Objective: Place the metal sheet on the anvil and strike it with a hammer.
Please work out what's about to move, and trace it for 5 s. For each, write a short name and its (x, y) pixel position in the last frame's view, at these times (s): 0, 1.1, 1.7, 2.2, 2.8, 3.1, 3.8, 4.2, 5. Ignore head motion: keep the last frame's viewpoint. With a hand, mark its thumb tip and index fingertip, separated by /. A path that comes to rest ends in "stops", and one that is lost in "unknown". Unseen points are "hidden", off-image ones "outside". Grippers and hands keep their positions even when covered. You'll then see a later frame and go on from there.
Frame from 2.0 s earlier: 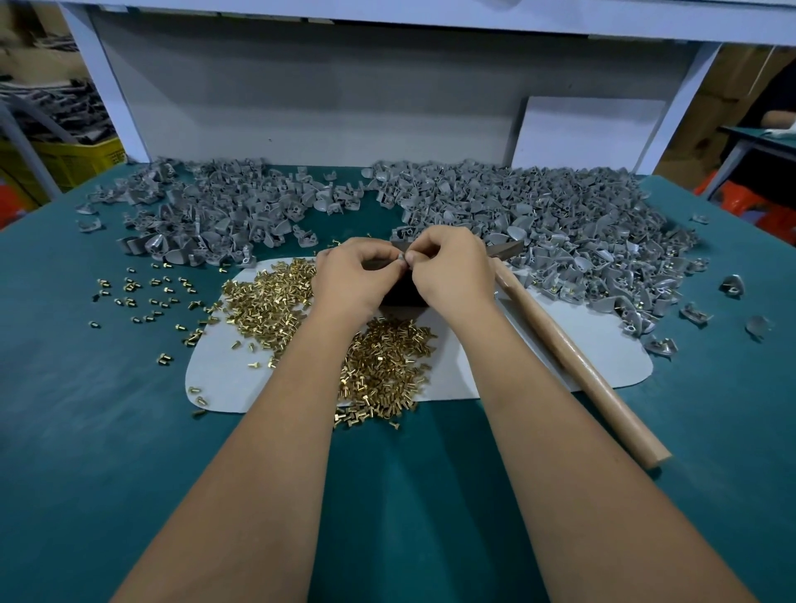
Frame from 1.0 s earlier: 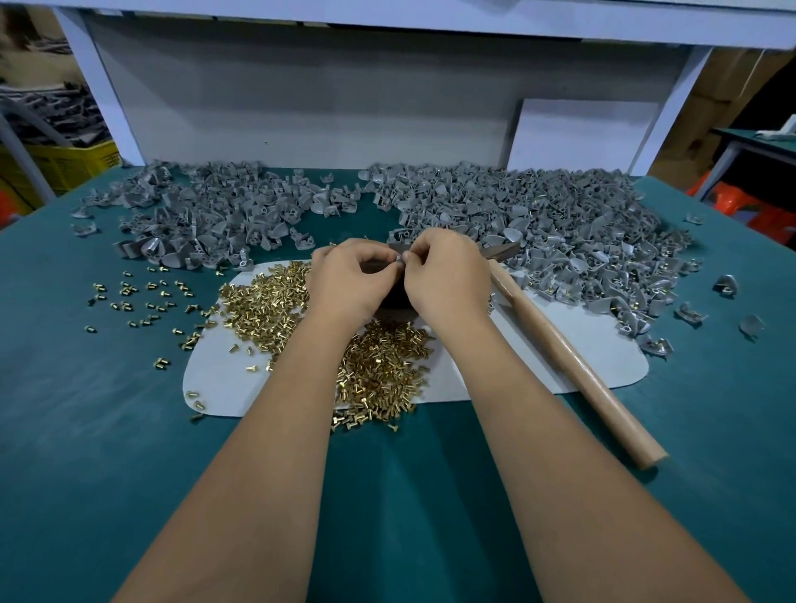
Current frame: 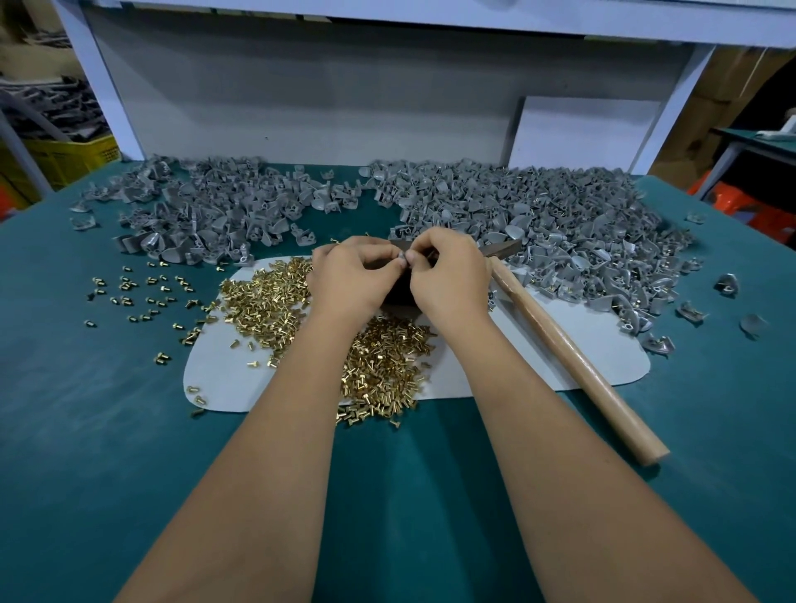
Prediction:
wooden-handled hammer: (565, 348) (565, 348) (561, 338) (545, 284) (538, 307) (541, 300) (542, 290) (536, 309) (562, 315)
right hand: (409, 250)/(408, 254) (433, 253)/(415, 248) (517, 300)/(533, 294) (497, 255)/(482, 186) (486, 272)/(455, 206) (484, 267)/(454, 196) (492, 265)/(459, 184) (481, 277)/(447, 206) (525, 274)/(530, 224)

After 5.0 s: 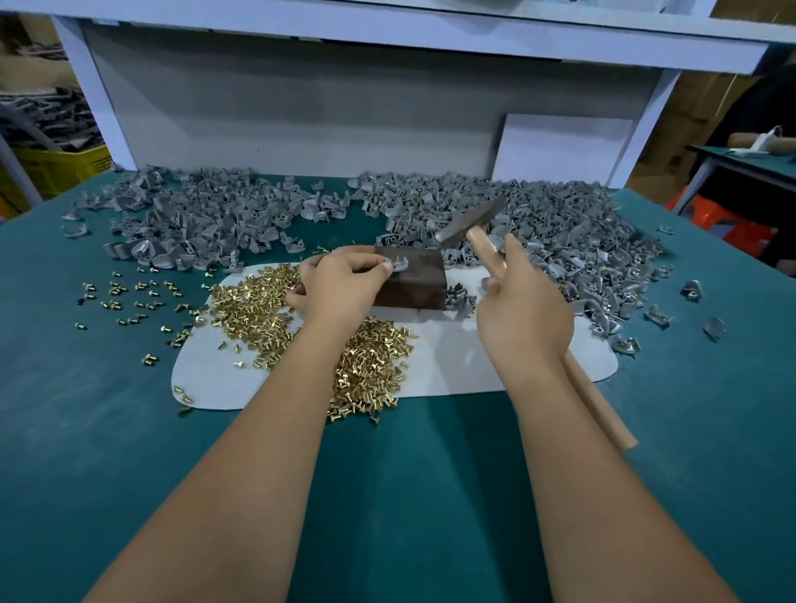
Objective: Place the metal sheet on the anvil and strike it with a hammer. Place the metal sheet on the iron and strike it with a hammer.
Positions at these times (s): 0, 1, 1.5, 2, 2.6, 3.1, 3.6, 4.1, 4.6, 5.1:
wooden-handled hammer: (535, 317) (545, 353) stops
small grey metal piece: hidden hidden hidden hidden hidden hidden (305, 233) (365, 239) (384, 241) (394, 256)
left hand: (391, 255)/(391, 258) (406, 257)/(408, 243) (390, 253)/(399, 254) (274, 237)/(289, 216) (265, 269)/(258, 285) (251, 282)/(264, 274) (296, 248)/(308, 238) (370, 250)/(363, 224) (386, 238)/(375, 246) (383, 267)/(397, 242)
right hand: (501, 280)/(506, 232) (410, 254)/(406, 244) (445, 226)/(495, 182) (341, 287)/(322, 273) (308, 319)/(292, 320) (295, 333)/(280, 328) (303, 309)/(293, 307) (413, 245)/(405, 233) (421, 249)/(414, 244) (399, 252)/(397, 255)

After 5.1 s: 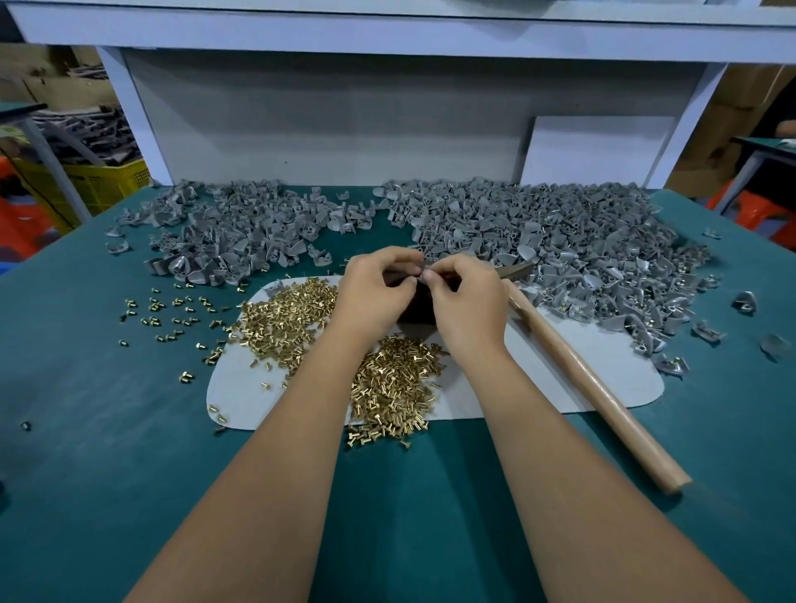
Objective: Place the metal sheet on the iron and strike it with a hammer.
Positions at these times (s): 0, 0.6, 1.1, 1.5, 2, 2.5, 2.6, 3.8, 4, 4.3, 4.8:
left hand: (411, 282)/(424, 257) (411, 280)/(422, 261) (418, 277)/(420, 271) (420, 277)/(421, 276) stops
right hand: (426, 268)/(424, 271) (431, 265)/(425, 267) (429, 269)/(422, 272) (429, 267)/(422, 271) (440, 260)/(427, 267) (425, 268)/(423, 269) (425, 269)/(422, 271) (433, 256)/(425, 277) (421, 271)/(417, 271) stops

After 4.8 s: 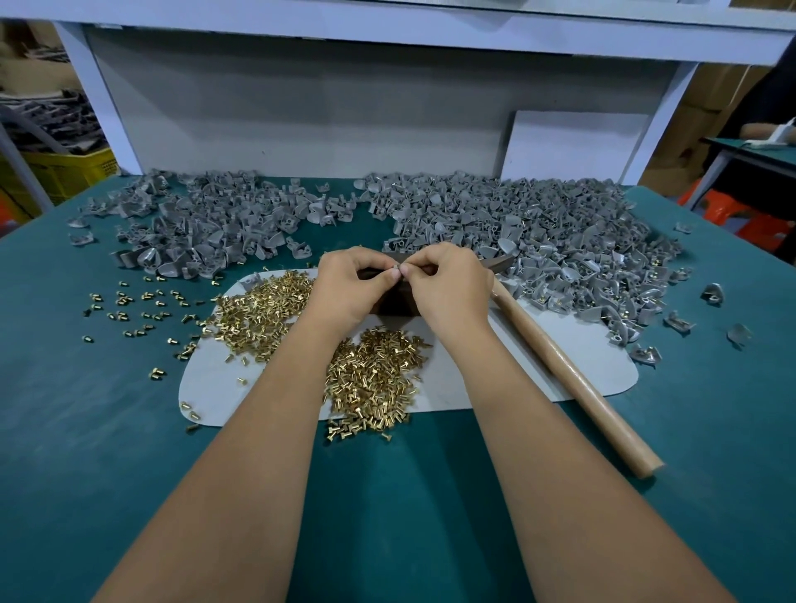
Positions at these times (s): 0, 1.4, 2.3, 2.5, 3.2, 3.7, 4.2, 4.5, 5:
wooden-handled hammer: (560, 364) (538, 297) (515, 320) (516, 316) (509, 320) (519, 298) (516, 304) (516, 310) (513, 320)
left hand: (399, 274)/(402, 270) (395, 263)/(396, 266) (392, 257)/(393, 261) stops
right hand: (402, 259)/(400, 267) (487, 263)/(469, 198) (469, 292)/(451, 224) (471, 293)/(454, 220) (469, 296)/(450, 222) (485, 289)/(471, 211) (482, 282)/(459, 218) (478, 294)/(455, 229) (472, 296)/(451, 227)

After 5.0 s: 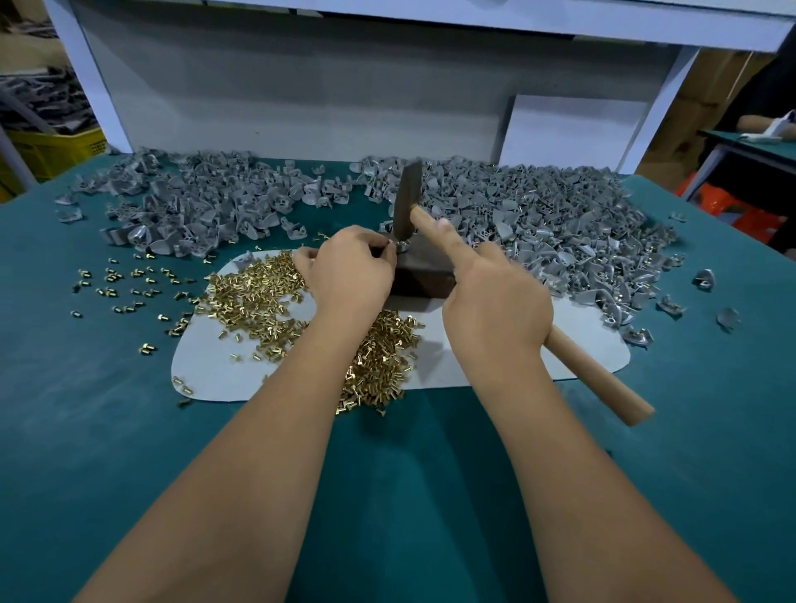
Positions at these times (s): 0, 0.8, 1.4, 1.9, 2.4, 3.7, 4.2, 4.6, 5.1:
wooden-handled hammer: (510, 298) (539, 306) (549, 318) (554, 344) (554, 344) (537, 331) (547, 286) (546, 301) (535, 280)
left hand: (386, 234)/(386, 241) (388, 238)/(393, 248) stops
right hand: (469, 276)/(449, 206) (501, 280)/(502, 218) (522, 291)/(522, 267) (427, 244)/(422, 235) (403, 234)/(405, 237) (494, 284)/(503, 278) (510, 243)/(513, 221) (484, 242)/(467, 183) (479, 233)/(460, 161)

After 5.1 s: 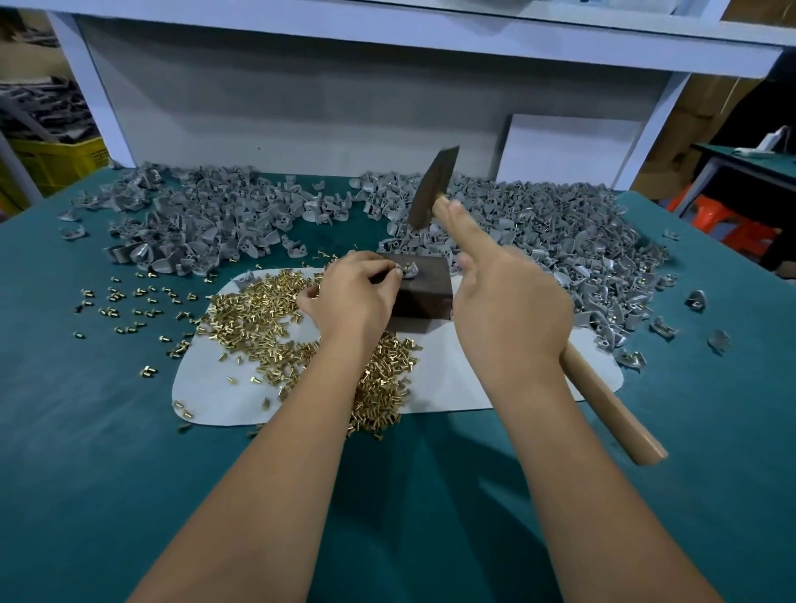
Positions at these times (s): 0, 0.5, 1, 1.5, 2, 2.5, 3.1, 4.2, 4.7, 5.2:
wooden-handled hammer: (529, 311) (518, 331) (527, 311) (516, 328) (521, 326) (549, 351) (562, 379) (562, 379) (561, 348) (536, 318)
left hand: (393, 262)/(396, 264) (394, 260)/(397, 263) (393, 262)/(396, 263) (394, 260)/(397, 262) (395, 261)/(402, 266) (400, 269)/(410, 274) (398, 271)/(401, 271) stops
right hand: (475, 260)/(456, 192) (463, 276)/(433, 216) (471, 273)/(447, 198) (463, 279)/(439, 212) (478, 287)/(459, 210) (506, 300)/(516, 296) (415, 258)/(410, 255) (461, 254)/(448, 253) (515, 305)/(533, 299) (476, 281)/(452, 208)

